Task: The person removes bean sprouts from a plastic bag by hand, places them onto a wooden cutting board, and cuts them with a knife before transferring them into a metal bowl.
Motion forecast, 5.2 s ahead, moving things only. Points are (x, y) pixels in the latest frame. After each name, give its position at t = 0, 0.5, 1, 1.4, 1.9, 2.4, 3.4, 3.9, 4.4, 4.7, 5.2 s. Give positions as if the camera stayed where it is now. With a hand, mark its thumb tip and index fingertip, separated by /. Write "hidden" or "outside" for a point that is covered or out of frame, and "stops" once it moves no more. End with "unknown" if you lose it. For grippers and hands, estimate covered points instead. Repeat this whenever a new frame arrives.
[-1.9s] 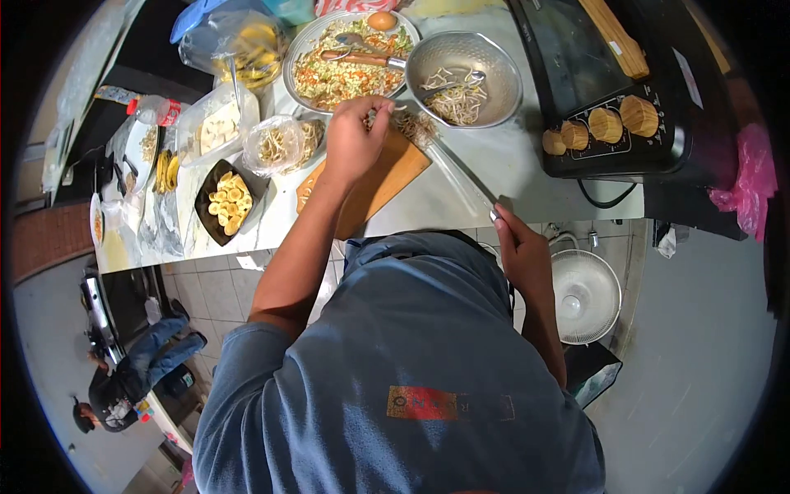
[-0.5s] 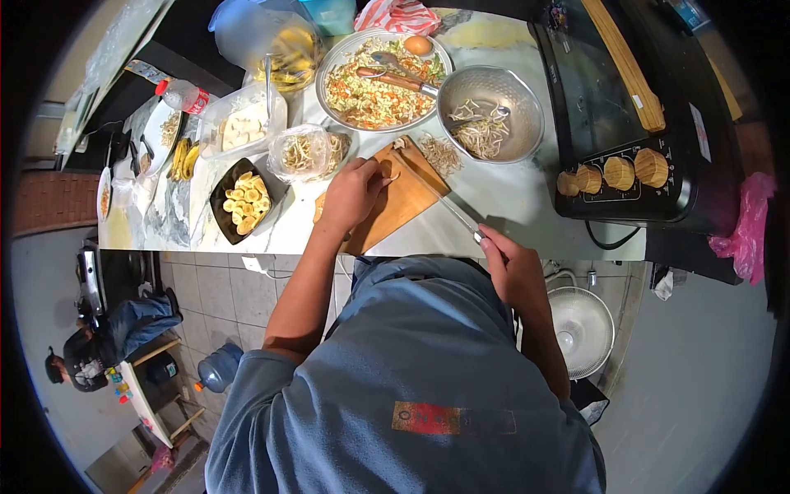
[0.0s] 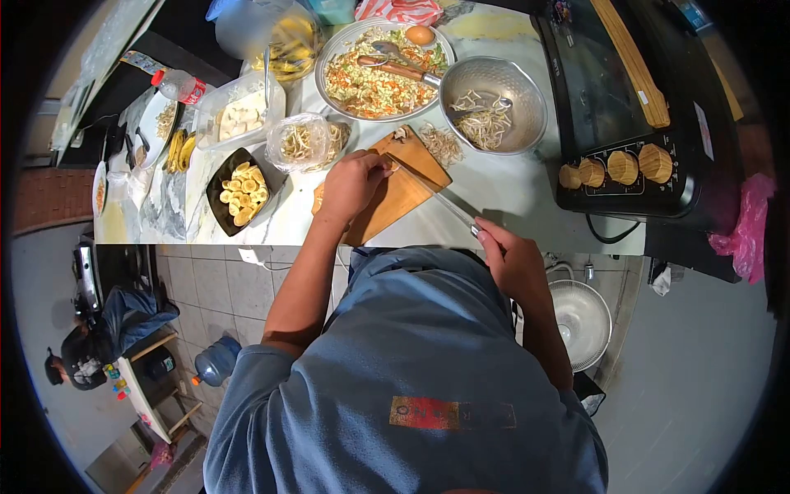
long steel knife: (444, 200) (447, 197) (488, 208) (490, 217) (451, 190) (429, 187) (467, 189) (445, 197) (433, 206) (431, 206) (445, 196)
bean sprout: (391, 169) (390, 169) (444, 125) hidden hidden hidden hidden hidden hidden hidden hidden
bean sprout: hidden hidden hidden hidden (356, 200) (356, 201) (390, 166) (381, 177) stops
left hand: (387, 171)/(383, 169) (385, 172)/(381, 170) (435, 127)/(429, 120) (455, 108)/(457, 98) (360, 170)/(353, 165) (352, 205)/(345, 193) (386, 162)/(389, 160) (380, 178)/(371, 177) stops
right hand: (481, 235)/(478, 226) (480, 235)/(478, 224) (510, 251)/(509, 239) (511, 261)/(509, 248) (485, 234)/(483, 223) (466, 220)/(463, 207) (499, 229)/(494, 215) (479, 234)/(474, 220) (472, 240)/(465, 224) (470, 239)/(464, 226) (478, 237)/(473, 221)

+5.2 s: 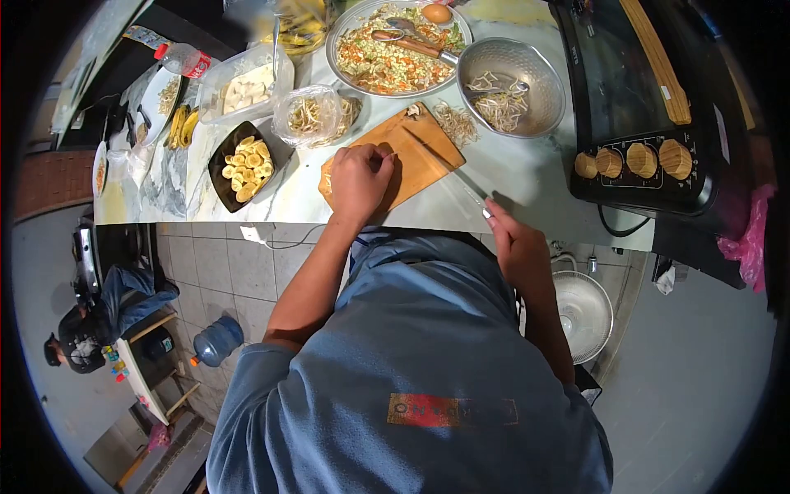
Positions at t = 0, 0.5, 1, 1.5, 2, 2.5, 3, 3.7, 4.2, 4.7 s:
long steel knife: (459, 177) (494, 182) (499, 199) (446, 173) (439, 160) (446, 154) (443, 157) (452, 157) (441, 181) (441, 179)
bean sprout: (393, 154) (444, 88) hidden hidden hidden hidden hidden hidden hidden hidden
bean sprout: hidden hidden hidden hidden hidden hidden (326, 169) (387, 148) stops
left hand: (389, 158)/(381, 159) (438, 94)/(426, 91) (450, 91)/(443, 83) (334, 180)/(333, 171) (324, 180)/(325, 173) (318, 180)/(318, 175) (320, 178)/(319, 168) (381, 156)/(377, 150) (388, 165)/(381, 160) (385, 163)/(379, 159)
right hand: (492, 221)/(488, 204) (520, 232)/(518, 214) (522, 251)/(520, 235) (490, 213)/(485, 197) (488, 202)/(481, 185) (492, 196)/(486, 180) (490, 200)/(483, 181) (495, 204)/(488, 186) (482, 217)/(476, 200) (481, 216)/(477, 200)

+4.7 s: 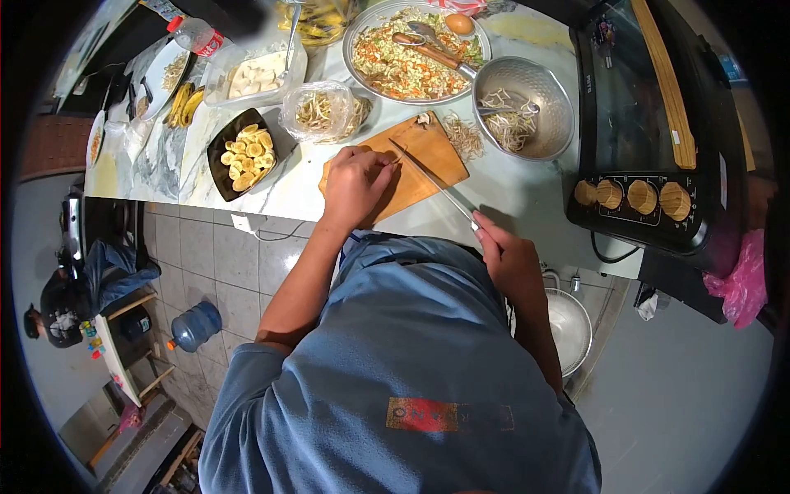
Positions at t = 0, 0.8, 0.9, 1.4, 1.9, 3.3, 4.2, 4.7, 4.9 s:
long steel knife: (444, 191) (501, 206) (505, 207) (487, 199) (444, 184) (470, 184) (469, 185) (462, 187) (459, 186)
bean sprout: (395, 161) (477, 104) (504, 111) hidden hidden hidden hidden hidden hidden
left hand: (390, 169)/(385, 164) (470, 111)/(465, 107) (497, 111)/(493, 103) (405, 119)/(400, 113) (334, 179)/(325, 173) (384, 157)/(380, 148) (396, 155)/(392, 149) (401, 153)/(396, 149) (401, 154)/(399, 146)
right hand: (480, 233)/(477, 216) (519, 256)/(518, 241) (521, 259)/(520, 244) (509, 246)/(506, 229) (481, 226)/(475, 211) (500, 232)/(498, 217) (500, 228)/(498, 212) (494, 232)/(490, 219) (492, 229)/(488, 216)

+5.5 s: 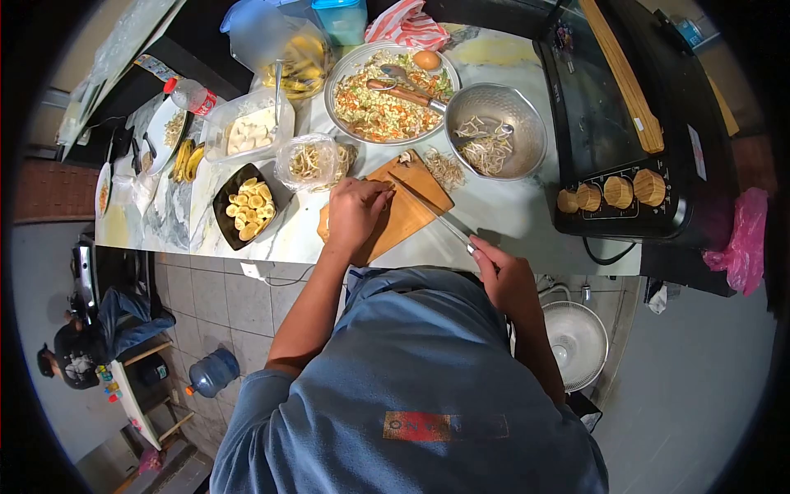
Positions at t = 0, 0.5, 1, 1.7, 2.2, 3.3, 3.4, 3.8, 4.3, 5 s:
long steel knife: (442, 219) (464, 212) (496, 232) (477, 231) (448, 217) (438, 223) (437, 223) (430, 224) (428, 223) (478, 211)
bean sprout: (391, 186) (392, 185) (453, 149) hidden hidden hidden hidden hidden hidden hidden
bean sprout: hidden hidden hidden (386, 202) (383, 201) (384, 191) (384, 190) (380, 193) (383, 193) (403, 167)
left hand: (386, 195)/(385, 188) (384, 192)/(384, 184) (447, 152)/(442, 141) (386, 189)/(376, 184) (376, 202)/(374, 190) (386, 200)/(377, 198) (385, 201)/(377, 200) (381, 202)/(374, 198) (385, 203)/(374, 200) (396, 180)/(390, 173)
right hand: (476, 253)/(472, 243) (491, 249)/(491, 236) (519, 277)/(519, 265) (504, 265)/(501, 253) (485, 252)/(482, 240) (478, 259)/(473, 244) (476, 259)/(471, 245) (465, 258)/(462, 246) (460, 259)/(460, 245) (502, 261)/(501, 253)

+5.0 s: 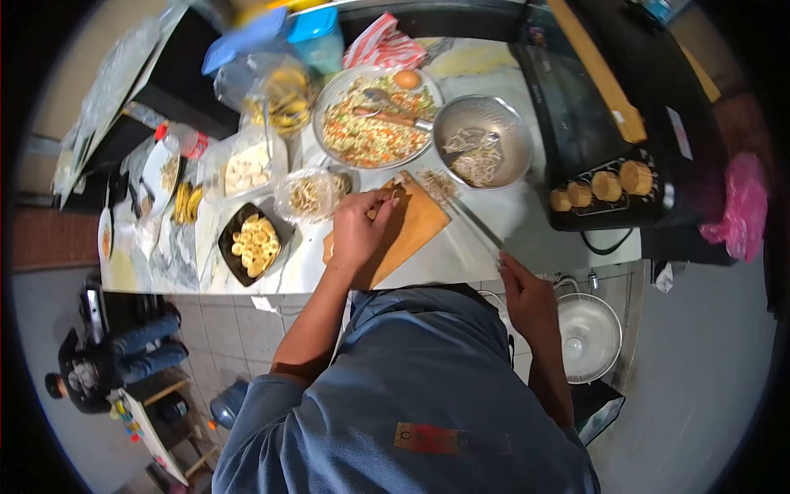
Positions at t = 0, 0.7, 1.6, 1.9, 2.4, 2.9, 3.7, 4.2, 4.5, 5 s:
long steel knife: (474, 224) (488, 240) (430, 225) (429, 223) (432, 230) (437, 229) (459, 236) (448, 235) (434, 245) (433, 248)
bean sprout: hidden hidden hidden hidden hidden (340, 236) (396, 209) (386, 222) stops
left hand: (392, 203)/(386, 197) (432, 148)/(424, 147) (329, 257)/(324, 253) (333, 259)/(328, 259) (333, 258)/(327, 257) (340, 244)/(334, 245) (391, 213)/(388, 207) (387, 228)/(376, 217) (383, 229)/(375, 225) (384, 230)/(376, 228)
right hand: (503, 269)/(501, 260) (510, 287)/(509, 273) (472, 254)/(470, 236) (472, 252)/(469, 233) (474, 258)/(473, 242) (477, 260)/(476, 245) (496, 270)/(494, 257) (487, 269)/(485, 258) (476, 274)/(473, 265) (473, 276)/(470, 268)

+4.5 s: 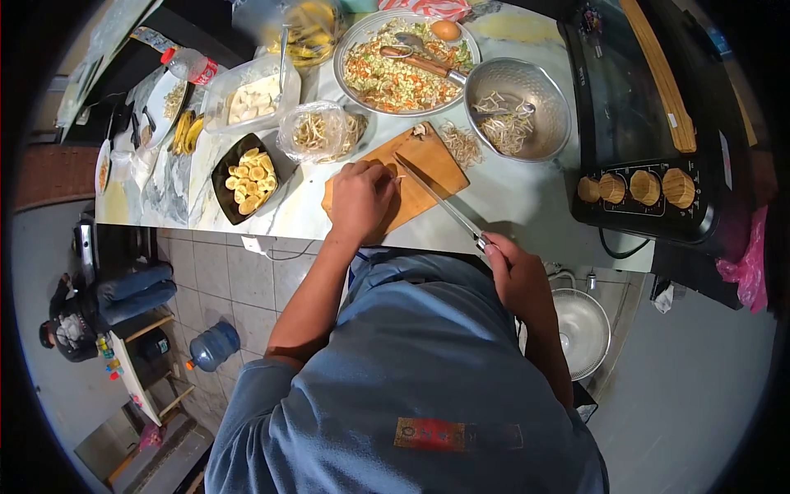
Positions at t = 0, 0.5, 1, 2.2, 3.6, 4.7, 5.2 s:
long steel knife: (448, 207) (446, 210) (446, 210) (500, 191) (451, 194) (469, 183) (454, 201)
left hand: (394, 181)/(385, 175) (394, 182)/(387, 178) (395, 183)/(386, 179) (395, 179)/(389, 175) (353, 193)/(352, 175) (397, 167)/(395, 160) (391, 165)/(388, 169)
right hand: (489, 248)/(486, 238) (485, 250)/(483, 240) (484, 249)/(482, 241) (522, 237)/(521, 222) (491, 231)/(487, 214) (505, 228)/(503, 211) (494, 239)/(489, 228)

